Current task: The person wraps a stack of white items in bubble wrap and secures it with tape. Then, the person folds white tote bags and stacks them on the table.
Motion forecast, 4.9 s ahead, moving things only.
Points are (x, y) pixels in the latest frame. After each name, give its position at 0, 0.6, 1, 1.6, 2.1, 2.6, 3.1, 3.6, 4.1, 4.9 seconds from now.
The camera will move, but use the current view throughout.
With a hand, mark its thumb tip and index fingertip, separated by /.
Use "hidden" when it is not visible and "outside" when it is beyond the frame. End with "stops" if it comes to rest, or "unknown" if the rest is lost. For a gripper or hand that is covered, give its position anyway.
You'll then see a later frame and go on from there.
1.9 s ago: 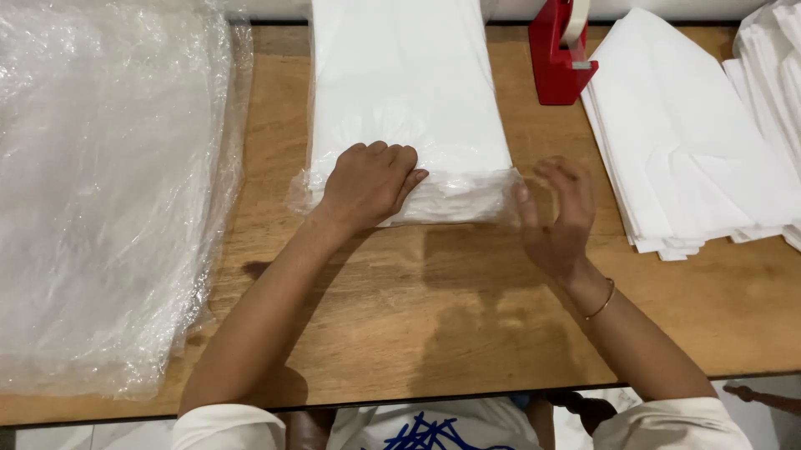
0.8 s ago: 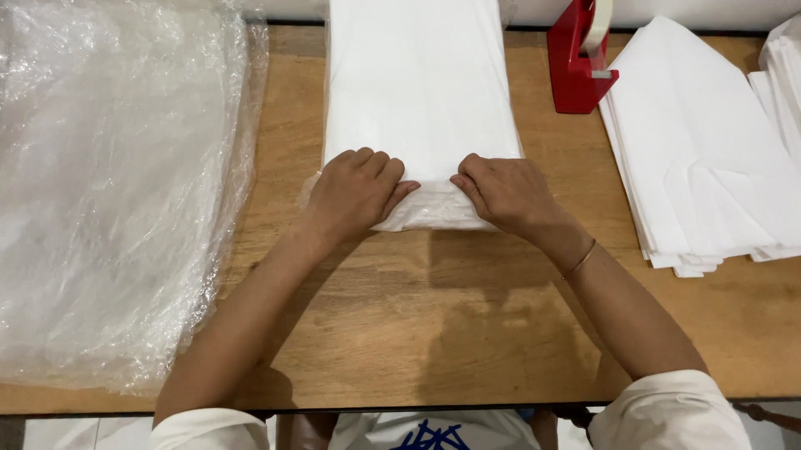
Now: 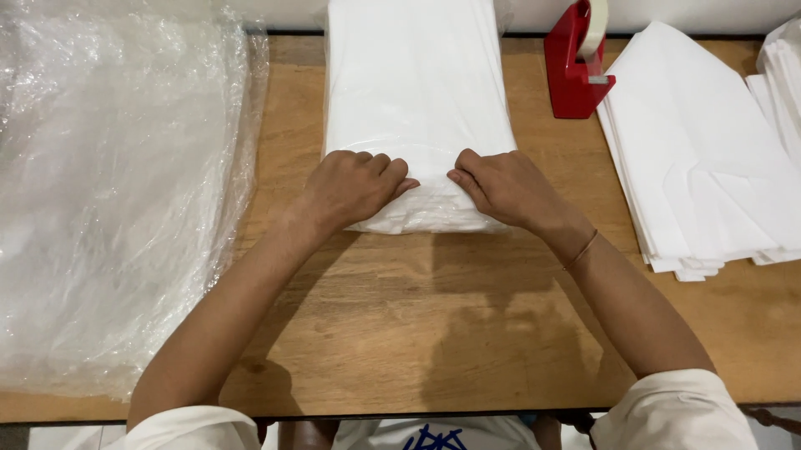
strip of clear tape: hidden hidden hidden hidden hidden (597, 68) (591, 66) (603, 58) (607, 63) (597, 91)
left hand: (409, 181)/(384, 180) (411, 177)/(386, 178) (470, 260)/(479, 237) (462, 230)/(480, 199) (473, 228)/(489, 194) (484, 227)/(487, 195) stops
right hand: (454, 169)/(468, 177) (454, 175)/(467, 177) (454, 174)/(467, 176) (457, 176)/(465, 173) (501, 168)/(502, 160) (614, 68)/(606, 75) (599, 62)/(604, 72) (612, 53)/(604, 70) (617, 68)/(613, 87) (605, 96)/(602, 105)

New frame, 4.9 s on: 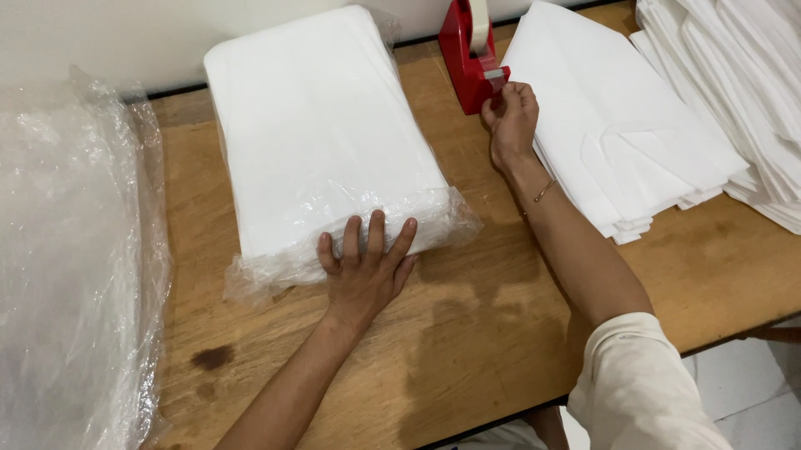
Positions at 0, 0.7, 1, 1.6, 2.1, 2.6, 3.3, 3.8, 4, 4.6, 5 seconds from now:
strip of clear tape: (498, 84) (498, 87) (498, 88) (470, 163) (420, 214) (415, 216) (410, 210) (392, 192) stops
right hand: (507, 87)/(506, 96) (499, 88)/(498, 99) (496, 95)/(498, 106) (480, 162)/(473, 171) (427, 220)/(414, 209) (425, 224)/(407, 210) (414, 219)/(403, 201) (391, 204)/(394, 188) (392, 202)/(397, 198) (392, 192)/(397, 188) (404, 166)/(407, 158)

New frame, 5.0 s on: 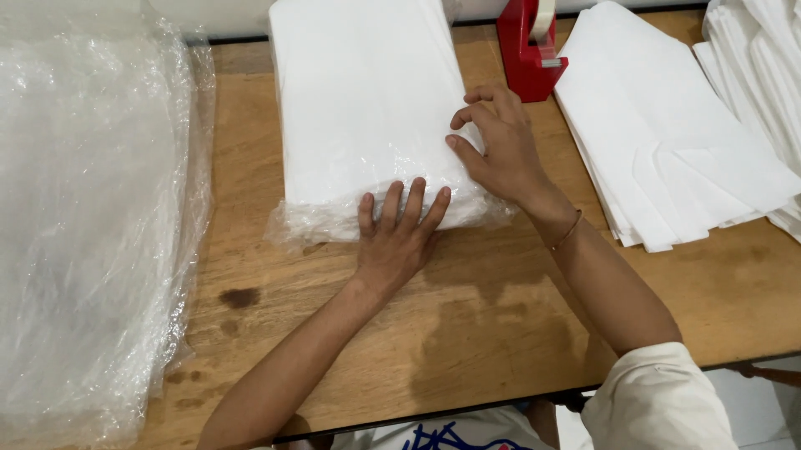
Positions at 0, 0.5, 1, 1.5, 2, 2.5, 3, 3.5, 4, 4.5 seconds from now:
strip of clear tape: hidden hidden hidden (548, 51) (554, 45) (555, 54) (554, 77) (553, 78) (550, 78) (549, 83)
right hand: (452, 138)/(457, 130) (452, 169)/(440, 155) (483, 139)/(473, 121) (557, 46)/(547, 54) (553, 28)/(562, 52) (562, 63)/(555, 67) (563, 79)/(559, 84) (562, 83)/(557, 86) (552, 89)/(546, 88) (548, 87)/(542, 89)

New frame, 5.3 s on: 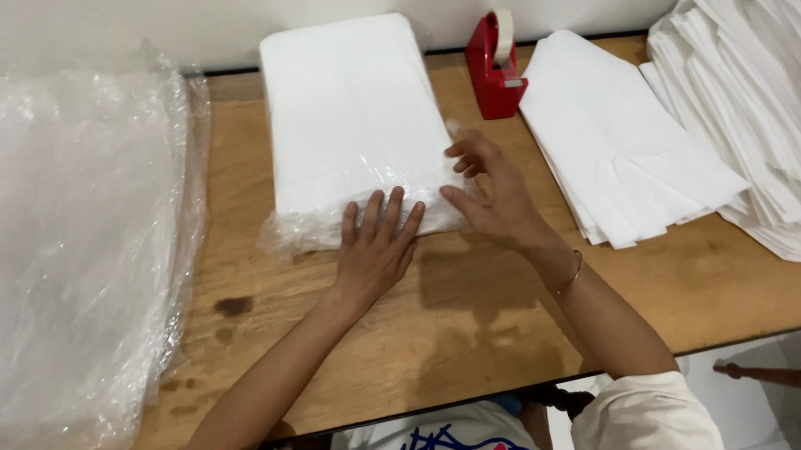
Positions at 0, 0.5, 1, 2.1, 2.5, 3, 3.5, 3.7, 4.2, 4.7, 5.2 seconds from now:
strip of clear tape: (453, 130) (398, 154) (366, 160) (335, 200) (332, 223) (330, 221) (328, 224) (329, 228) (325, 220) (327, 216) (326, 204)
left hand: (412, 238)/(423, 204) (308, 236)/(290, 214) (306, 219)/(297, 221) (315, 205)/(308, 208) (315, 207)/(308, 207) (314, 207)/(307, 208) (311, 206)/(309, 207) (311, 205)/(309, 208) (310, 205)/(308, 208) (322, 213)/(302, 210) (323, 212)/(303, 209)
right hand: (442, 190)/(461, 129) (410, 202)/(400, 155) (377, 208)/(369, 160) (343, 226)/(329, 179) (343, 246)/(321, 208) (337, 243)/(323, 205) (334, 248)/(319, 206) (339, 250)/(322, 215) (330, 247)/(316, 206) (330, 247)/(318, 202) (337, 208)/(332, 167)

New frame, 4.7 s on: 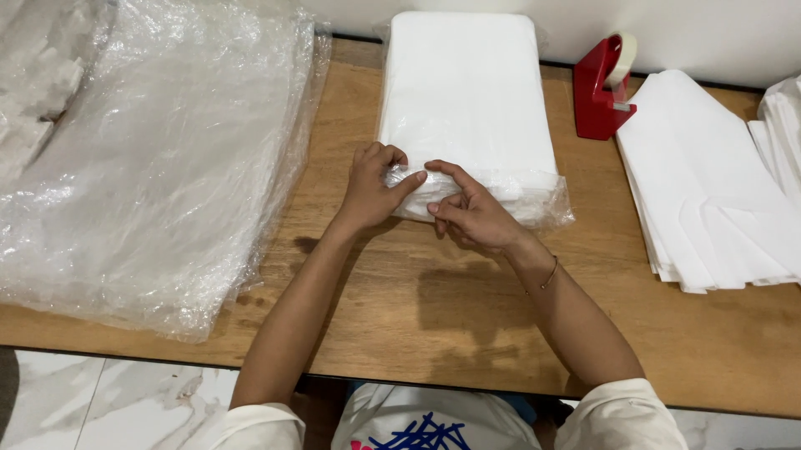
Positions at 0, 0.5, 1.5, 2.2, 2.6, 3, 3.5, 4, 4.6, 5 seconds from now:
strip of clear tape: (428, 183) (428, 173) (422, 160) (420, 157) hidden hidden hidden hidden hidden hidden
left hand: (424, 179)/(404, 172) (424, 178)/(404, 172) (424, 175)/(399, 148) (431, 194)/(435, 170) (446, 207)/(432, 162) (453, 219)/(433, 157) (357, 148)/(355, 116) (390, 146)/(381, 123) (405, 81)/(385, 77) (360, 44)/(374, 52)
right hand: (427, 210)/(424, 168) (445, 176)/(449, 138) (424, 147)/(421, 136) (423, 149)/(419, 133) (433, 136)/(435, 121) (493, 212)/(511, 165) (565, 162)/(571, 133) (535, 182)/(537, 172) (535, 92)/(540, 84) (566, 66)/(546, 69)

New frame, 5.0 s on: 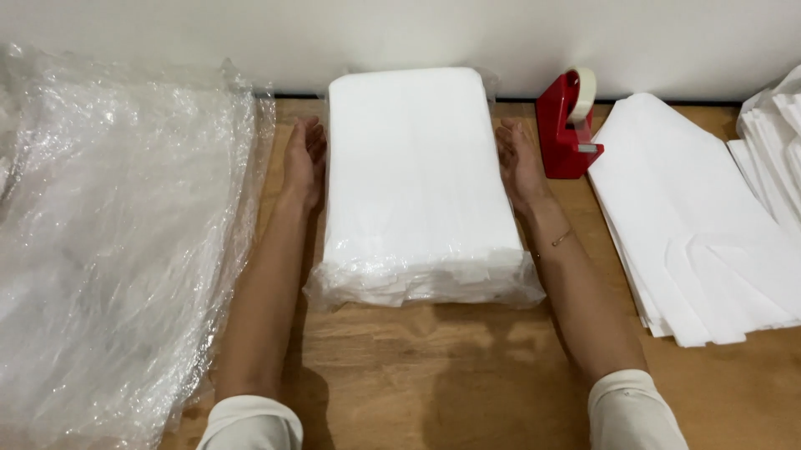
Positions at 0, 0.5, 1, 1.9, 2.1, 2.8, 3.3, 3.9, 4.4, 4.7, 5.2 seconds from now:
stack of white bags in clear plastic wrap: (416, 177) (417, 184) (422, 186) (427, 178) (424, 173) (426, 188) (418, 212) outside outside outside outside
left hand: (296, 117)/(317, 117) (326, 68)/(341, 78) (316, 62)/(343, 66) (331, 117)/(330, 109) (315, 169)/(332, 152) (340, 195)/(341, 182) (351, 252)/(321, 207) outside outside outside outside
right hand: (520, 119)/(501, 118) (496, 83)/(484, 74) (542, 89)/(507, 82) (517, 117)/(503, 103) (526, 181)/(515, 157) (518, 216)/(520, 187) (489, 240)/(495, 176) (161, 169)/(101, 74) outside outside outside

